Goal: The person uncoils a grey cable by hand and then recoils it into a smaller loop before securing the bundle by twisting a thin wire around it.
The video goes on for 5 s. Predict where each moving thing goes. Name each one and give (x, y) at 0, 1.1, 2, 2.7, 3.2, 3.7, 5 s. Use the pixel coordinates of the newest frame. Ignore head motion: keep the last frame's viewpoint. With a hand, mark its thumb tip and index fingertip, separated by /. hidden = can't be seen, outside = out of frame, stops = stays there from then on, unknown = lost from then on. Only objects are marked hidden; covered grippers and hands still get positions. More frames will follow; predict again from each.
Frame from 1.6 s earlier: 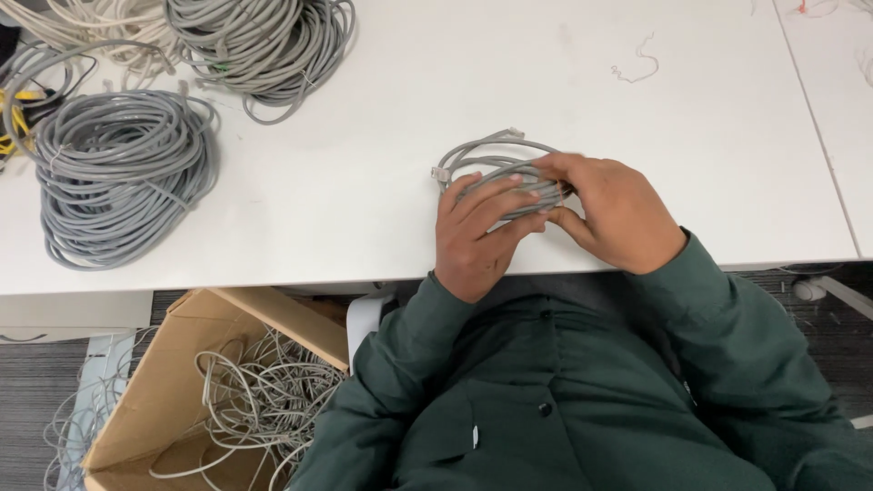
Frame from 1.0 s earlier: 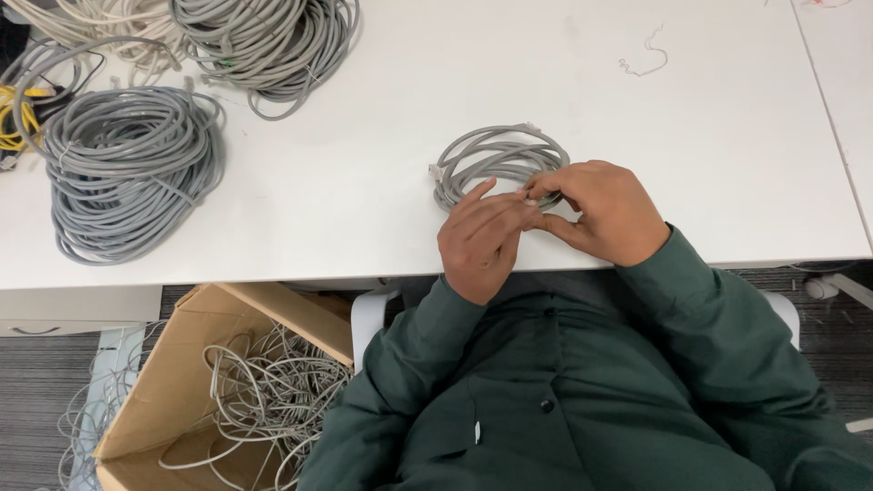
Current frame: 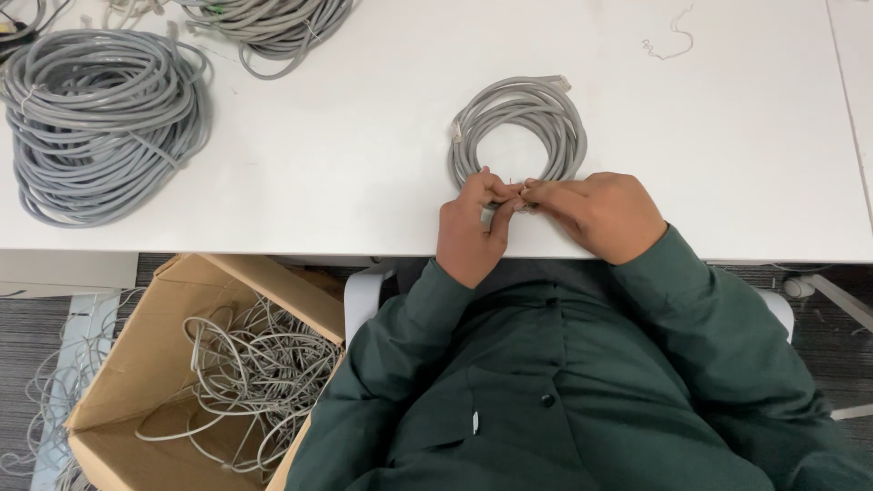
left hand: (513, 198)/(513, 190) (509, 198)/(519, 185) (517, 202)/(522, 198) (515, 200)/(518, 196) (511, 198)/(521, 196) (507, 196)/(513, 192) (508, 213)/(513, 210)
right hand: (545, 208)/(531, 191) (541, 202)/(533, 187) (528, 206)/(523, 183) (528, 196)/(527, 190) (526, 191)/(526, 185) (527, 188)/(529, 178) (555, 169)/(558, 170)

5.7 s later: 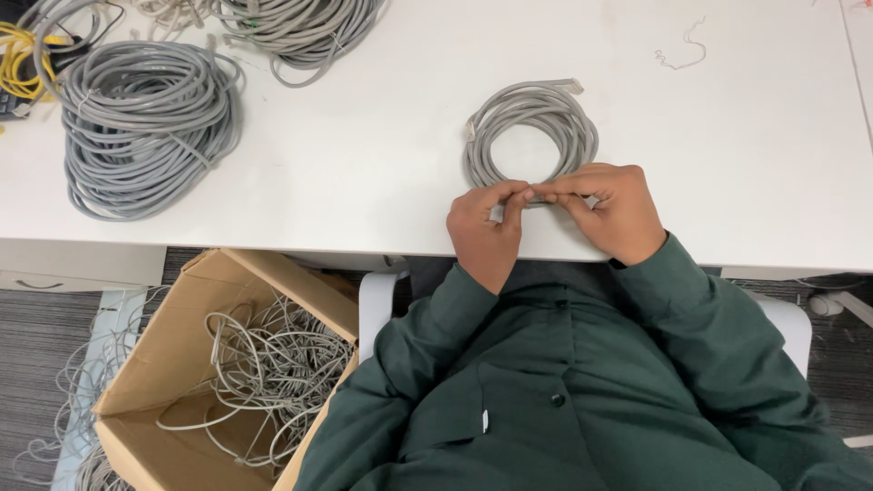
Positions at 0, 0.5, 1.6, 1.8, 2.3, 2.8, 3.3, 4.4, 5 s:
left hand: (527, 188)/(524, 187) (527, 206)/(538, 194) (523, 197)/(525, 192) (526, 207)/(530, 190) (515, 200)/(521, 196) (523, 202)/(512, 197) (522, 213)/(531, 198) (485, 212)/(476, 183) (497, 147)/(463, 128)
right hand: (556, 194)/(541, 183) (544, 200)/(543, 188) (542, 192)/(542, 185) (540, 193)/(539, 186) (540, 196)/(539, 192) (541, 192)/(540, 187) (544, 195)/(548, 190) (608, 159)/(626, 130) (563, 167)/(593, 149)

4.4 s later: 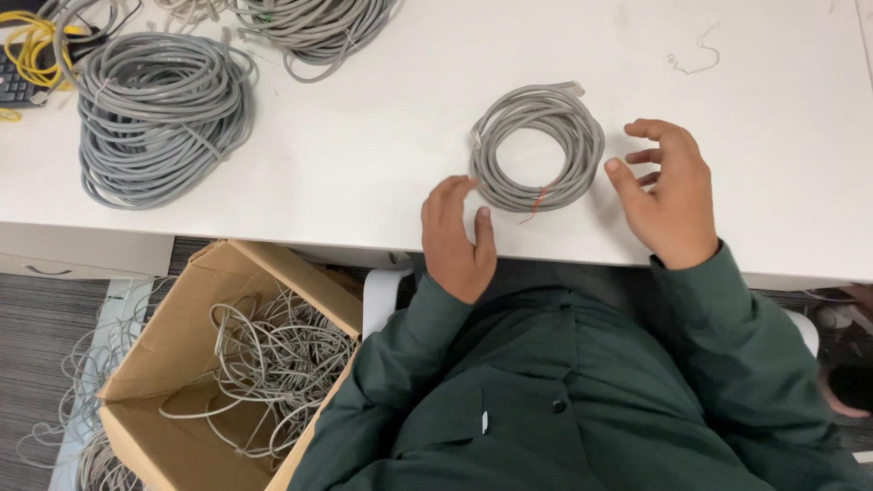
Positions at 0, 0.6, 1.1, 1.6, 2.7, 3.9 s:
small grey cable coil: (536, 147) (532, 144) (542, 148) (536, 170) (536, 160) (536, 168)
thin orange wire tie: (537, 200) (537, 200) (536, 197) (540, 223) (538, 215) (533, 223)
thin pale wire tie: (701, 55) (701, 55) (679, 54) (651, 33) (531, 106) (521, 123)
left hand: (488, 211)/(480, 182) (501, 147)/(468, 127) (500, 133)/(504, 117) (504, 145)/(500, 121) (514, 113)/(522, 112) (518, 105)/(529, 116)
right hand: (611, 161)/(630, 133) (567, 168)/(597, 151) (664, 82)/(675, 53) (655, 50)/(654, 49) (568, 99)/(559, 113) (599, 57)/(584, 76)

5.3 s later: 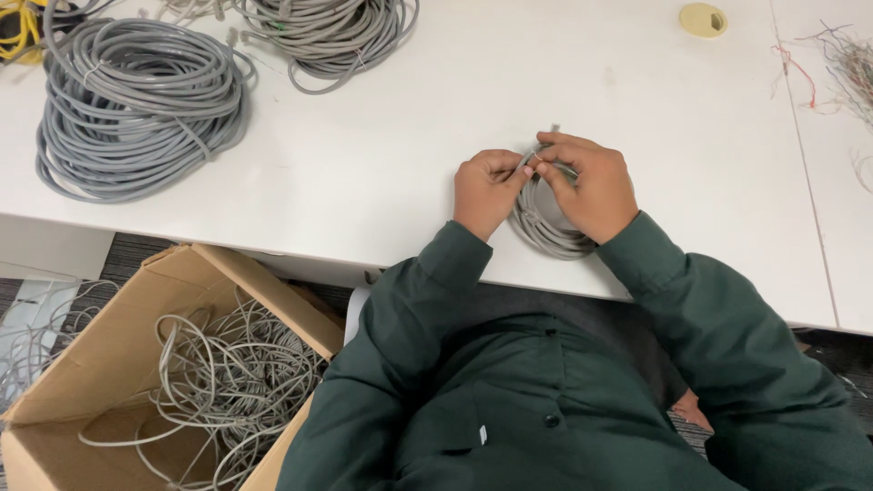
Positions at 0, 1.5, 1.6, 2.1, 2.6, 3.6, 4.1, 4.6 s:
small grey cable coil: (559, 199) (560, 212) (560, 214) (560, 215) (557, 216) (561, 217) (555, 219) (555, 213)
left hand: (530, 168)/(526, 159) (515, 166)/(512, 165) (516, 167)/(512, 168) (519, 168)/(522, 167) (515, 167)/(511, 168) (510, 166)/(517, 158) (517, 159)/(519, 159) (517, 165)/(515, 165)
right hand: (542, 164)/(537, 157) (533, 183)/(528, 175) (533, 183)/(528, 175) (532, 187)/(529, 177) (531, 183)/(532, 174) (540, 182)/(539, 174) (537, 187)/(538, 177) (548, 172)/(548, 167)

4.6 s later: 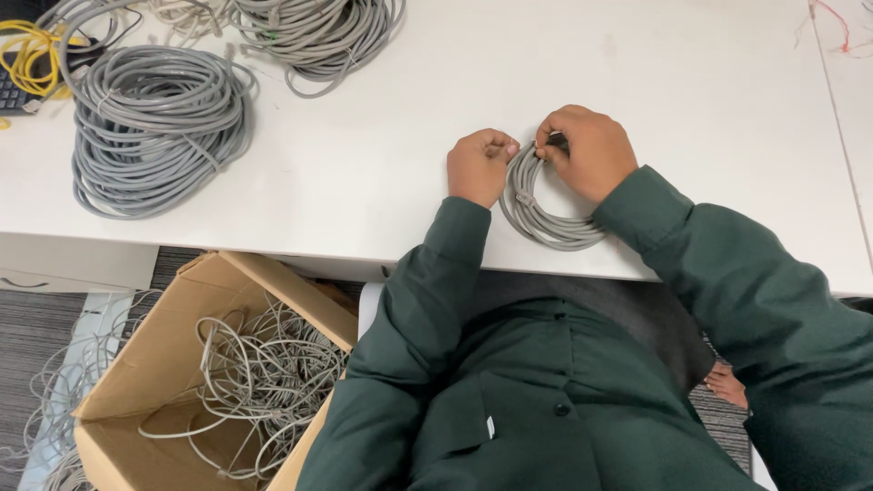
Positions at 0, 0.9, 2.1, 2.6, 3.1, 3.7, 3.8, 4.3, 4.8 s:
right hand: (544, 151)/(543, 147) (531, 157)/(539, 139) (527, 160)/(530, 150) (536, 148)/(534, 141) (534, 147)/(533, 139) (528, 143)/(530, 138) (527, 145)/(529, 138) stops

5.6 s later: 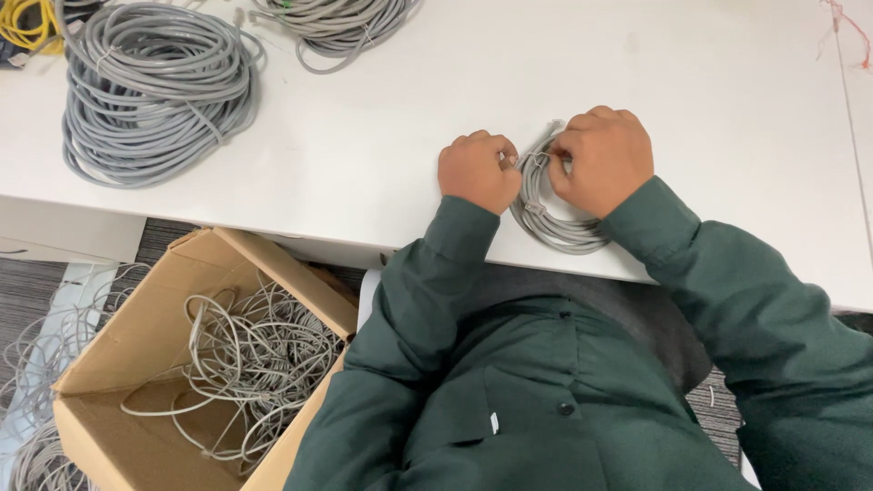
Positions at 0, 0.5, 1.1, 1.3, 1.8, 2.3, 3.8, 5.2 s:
left hand: (503, 164)/(512, 162) (503, 160)/(509, 158) (511, 135)/(515, 131) (515, 138)/(518, 132) (523, 144)/(527, 140) (518, 145)/(526, 141) (525, 151)/(526, 152) (543, 164)/(548, 162)
right hand: (558, 158)/(561, 155) (561, 151)/(566, 150) (539, 139)/(536, 136) (534, 141)/(534, 134) (526, 143)/(534, 133) (528, 145)/(537, 144) (534, 163)/(541, 154) (547, 163)/(551, 143)

